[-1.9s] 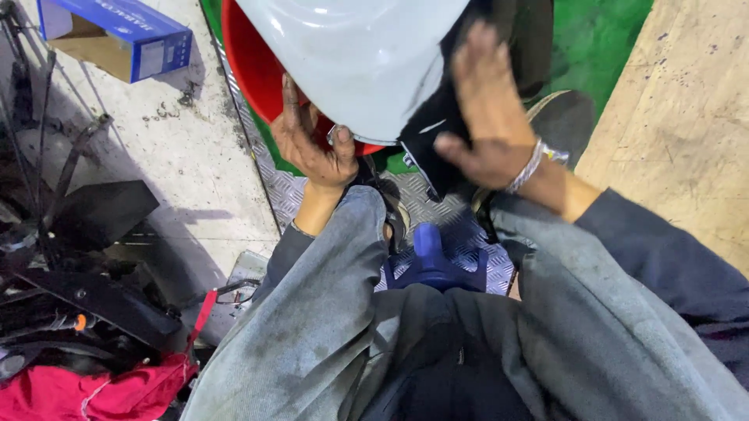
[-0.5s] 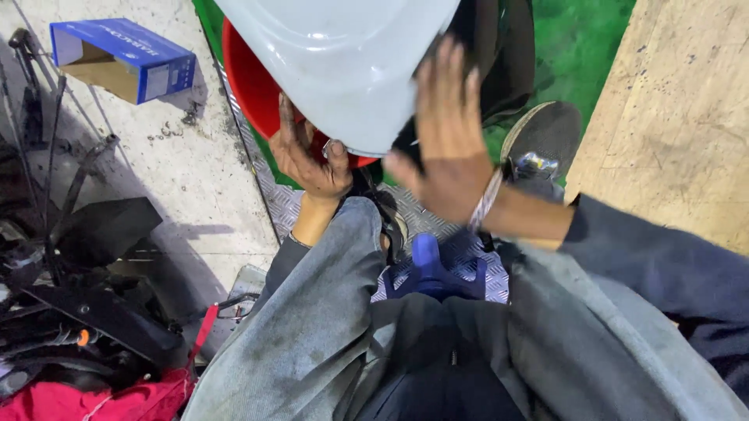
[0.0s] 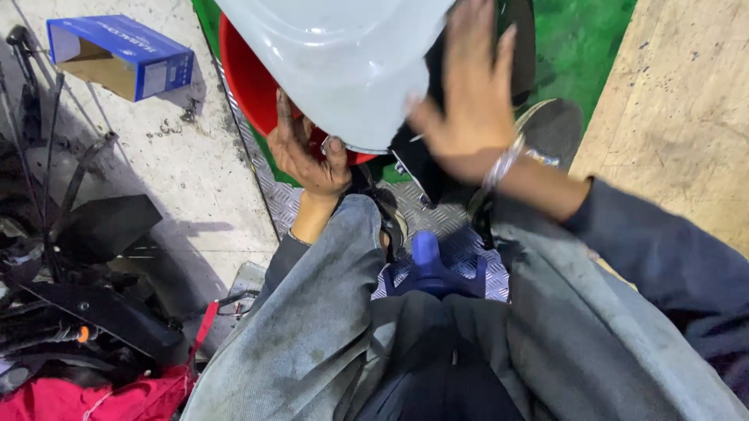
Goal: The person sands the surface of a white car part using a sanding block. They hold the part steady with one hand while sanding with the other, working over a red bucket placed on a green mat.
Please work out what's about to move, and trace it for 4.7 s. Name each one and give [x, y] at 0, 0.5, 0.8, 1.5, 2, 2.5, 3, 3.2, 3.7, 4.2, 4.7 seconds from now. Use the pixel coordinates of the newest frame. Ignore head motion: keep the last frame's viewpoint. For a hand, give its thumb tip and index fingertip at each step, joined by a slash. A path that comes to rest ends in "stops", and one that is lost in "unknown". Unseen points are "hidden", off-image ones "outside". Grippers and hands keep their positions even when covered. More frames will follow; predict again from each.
dark sandpaper piece: [470, 16] [465, 40] [486, 24] [491, 37] [499, 27] [507, 17] [508, 46] [493, 72] [511, 57] [490, 51] [445, 82]
right hand: [410, 94]/[457, 21] [407, 118]/[453, 43] [430, 86]/[478, 25] [452, 88]/[490, 31] [495, 13]/outside [471, 58]/[508, 10] [474, 81]/[508, 37] [462, 107]/[500, 62] [480, 87]/[512, 49] [447, 103]/[484, 48] [407, 143]/[442, 73]

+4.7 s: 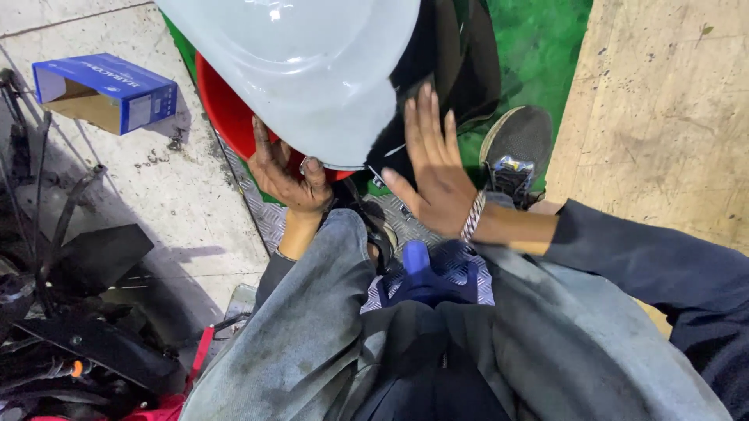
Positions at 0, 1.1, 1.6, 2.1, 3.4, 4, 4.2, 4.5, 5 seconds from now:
dark sandpaper piece: [418, 101] [437, 36] [432, 37] [411, 66] [404, 83] [454, 33] [434, 69] [443, 87] [474, 26]
right hand: [387, 160]/[414, 93] [398, 103]/[431, 39] [386, 119]/[419, 50] [377, 134]/[406, 55] [365, 166]/[395, 86] [400, 102]/[445, 36] [396, 137]/[429, 65] [406, 133]/[447, 68] [434, 72]/[470, 23]

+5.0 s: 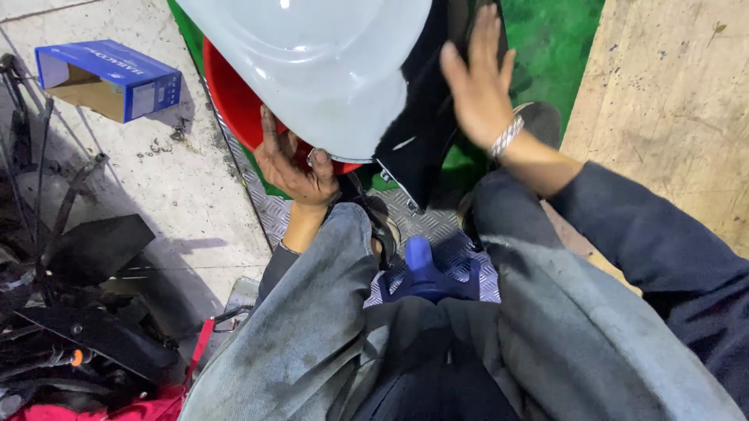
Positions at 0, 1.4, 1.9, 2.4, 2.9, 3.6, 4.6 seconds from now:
dark sandpaper piece: [483, 23] [472, 61] [472, 60] [467, 62] [389, 119] [455, 16] outside
left hand: [320, 150]/[266, 112] [312, 131]/[308, 98] [285, 159]/[287, 134] [395, 183]/[408, 135] [340, 107]/[331, 60] [335, 115]/[302, 70] [327, 112]/[293, 69]
right hand: [441, 68]/[479, 20] [456, 91]/[477, 38] [450, 93]/[475, 42] [451, 91]/[469, 42] [388, 205]/[377, 139] [424, 94]/[436, 25] [399, 61]/outside

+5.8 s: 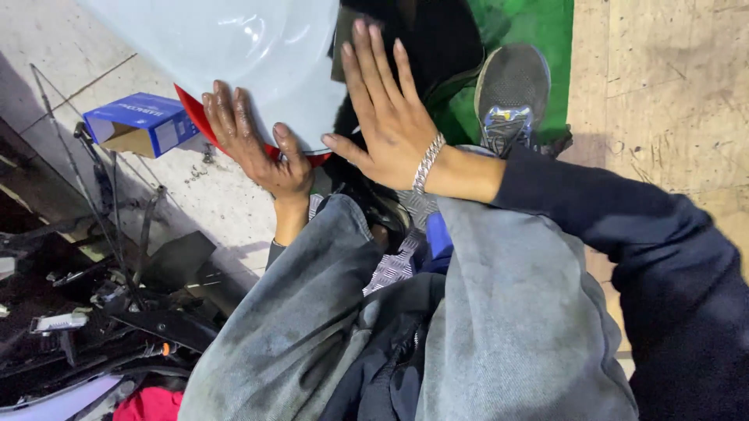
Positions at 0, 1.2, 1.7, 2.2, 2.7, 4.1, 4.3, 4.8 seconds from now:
dark sandpaper piece: [357, 49] [340, 36] [332, 48] [325, 60] [345, 13] [349, 57] [361, 5] [332, 55]
left hand: [279, 124]/[241, 92] [266, 124]/[227, 94] stops
right hand: [325, 120]/[350, 36] [304, 113]/[326, 24] [292, 64]/outside [292, 139]/[309, 48] [313, 93]/[337, 14] [317, 141]/[335, 58] [312, 95]/[342, 10] [305, 135]/[319, 47]

